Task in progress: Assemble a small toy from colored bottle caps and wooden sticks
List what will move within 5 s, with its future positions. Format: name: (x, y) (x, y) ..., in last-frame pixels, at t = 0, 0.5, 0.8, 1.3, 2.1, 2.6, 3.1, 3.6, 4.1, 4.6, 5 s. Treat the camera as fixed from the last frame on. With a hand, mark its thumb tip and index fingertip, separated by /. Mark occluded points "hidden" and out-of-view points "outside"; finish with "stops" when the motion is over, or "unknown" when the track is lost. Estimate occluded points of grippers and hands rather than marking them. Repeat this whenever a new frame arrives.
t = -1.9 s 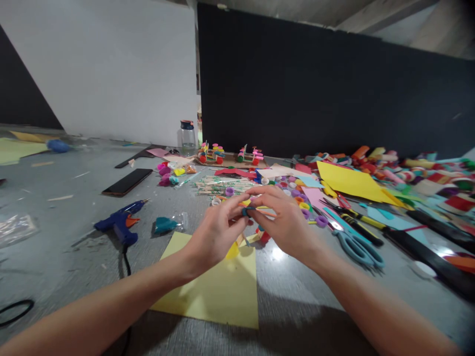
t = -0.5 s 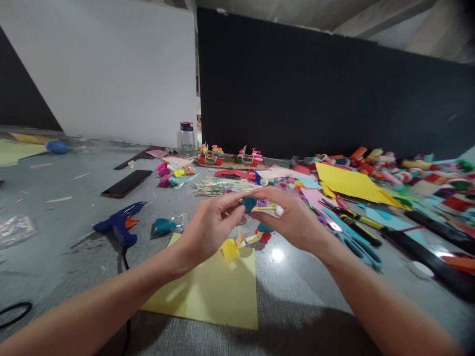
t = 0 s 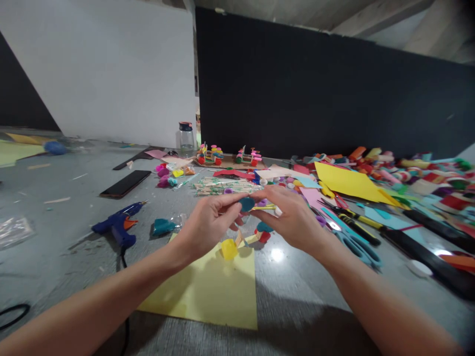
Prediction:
left hand: (242, 207)/(254, 195) (243, 207)/(253, 203) (244, 206)/(254, 207) (242, 200)/(252, 198) (245, 205)/(247, 201) (249, 209)/(250, 205) (247, 207)/(247, 209) (241, 211)/(243, 213) (241, 212)/(243, 207) stops
right hand: (252, 211)/(250, 198) (251, 212)/(245, 199) (251, 213)/(242, 203) (252, 214)/(240, 190) (255, 197)/(250, 203) (250, 206)/(248, 209) (248, 207)/(247, 210) (245, 208)/(249, 215) (246, 208)/(247, 214) (246, 209)/(246, 212) (245, 211)/(246, 217)

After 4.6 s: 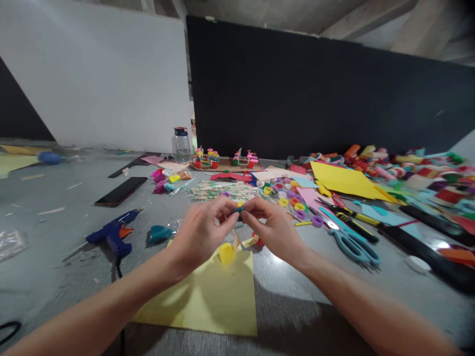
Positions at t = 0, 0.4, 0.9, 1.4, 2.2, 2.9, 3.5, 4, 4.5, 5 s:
right hand: (241, 213)/(241, 216) (240, 215)/(242, 221) (239, 217)/(240, 223) (237, 216)/(245, 227) (239, 216)/(248, 228) (241, 217)/(239, 215) (241, 217)/(241, 217) (241, 216)/(241, 218) (245, 213)/(243, 220) (246, 218)/(229, 203)

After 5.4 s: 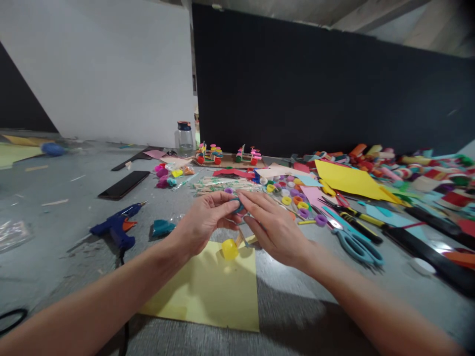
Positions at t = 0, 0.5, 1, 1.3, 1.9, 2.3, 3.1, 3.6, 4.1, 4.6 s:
small teal clay piece: (239, 206) (241, 209) (243, 209) (239, 208) (230, 238) (232, 239) stops
left hand: (244, 202)/(243, 202) (245, 208)/(244, 208) (246, 205)/(243, 206) (244, 209)/(241, 208) (235, 238)/(233, 238) (236, 237)/(234, 239) (238, 238)/(235, 239) (240, 239)/(238, 240) stops
right hand: (248, 218)/(233, 195) (247, 217)/(235, 201) (247, 216)/(239, 201) (251, 211)/(242, 199) (246, 240)/(241, 241) (243, 241)/(242, 244) stops

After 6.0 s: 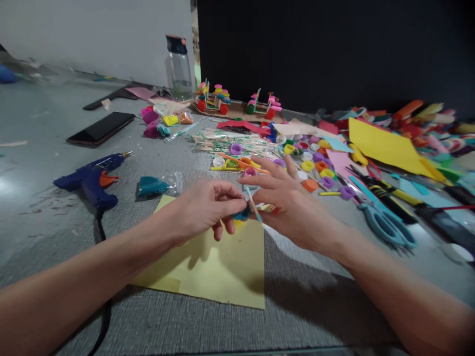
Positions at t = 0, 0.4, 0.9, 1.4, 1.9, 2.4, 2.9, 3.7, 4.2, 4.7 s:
left hand: (249, 205)/(249, 209) (249, 218)/(248, 206) (248, 210)/(245, 209) (249, 210)/(245, 209) (252, 206)/(248, 210) (250, 207)/(248, 211) (253, 208)/(248, 214) (251, 211)/(248, 213) (251, 210)/(246, 213) (256, 205)/(251, 210)
right hand: (256, 208)/(256, 217) (256, 209)/(256, 217) (255, 209)/(256, 217) (256, 208)/(256, 218) (257, 209)/(256, 217) (256, 218)/(256, 222) (260, 213)/(259, 222) stops

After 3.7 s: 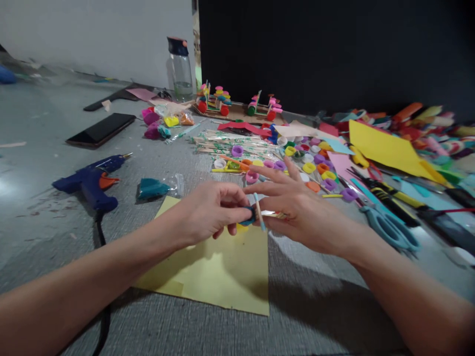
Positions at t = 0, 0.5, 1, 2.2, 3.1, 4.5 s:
left hand: (254, 215)/(251, 216) (254, 213)/(249, 216) (259, 208)/(254, 213) (249, 220)/(254, 220) stops

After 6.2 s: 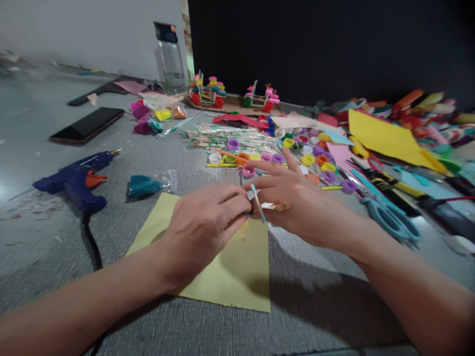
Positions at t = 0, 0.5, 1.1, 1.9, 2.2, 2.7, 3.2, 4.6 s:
small teal clay piece: (249, 210) (244, 209) (248, 209) (249, 220) (249, 220) (249, 220) (250, 220) (253, 218)
toy scooter of yellow and red caps and sticks: (258, 208) (258, 207) (258, 207) (253, 207) (254, 211) (253, 204) (253, 206) (244, 202)
left hand: (248, 213)/(248, 213) (245, 214)/(249, 209) (248, 213)/(249, 213) (219, 204)/(240, 202) (229, 210)/(241, 215) (242, 210)/(247, 217) (240, 209)/(259, 210) (244, 210)/(248, 210)
right hand: (258, 206)/(250, 217) (257, 208)/(253, 218) (257, 206)/(252, 219) (267, 203)/(266, 209) (266, 194)/(259, 199) (294, 181)/(286, 187) (262, 216)/(258, 225) (259, 208)/(256, 216)

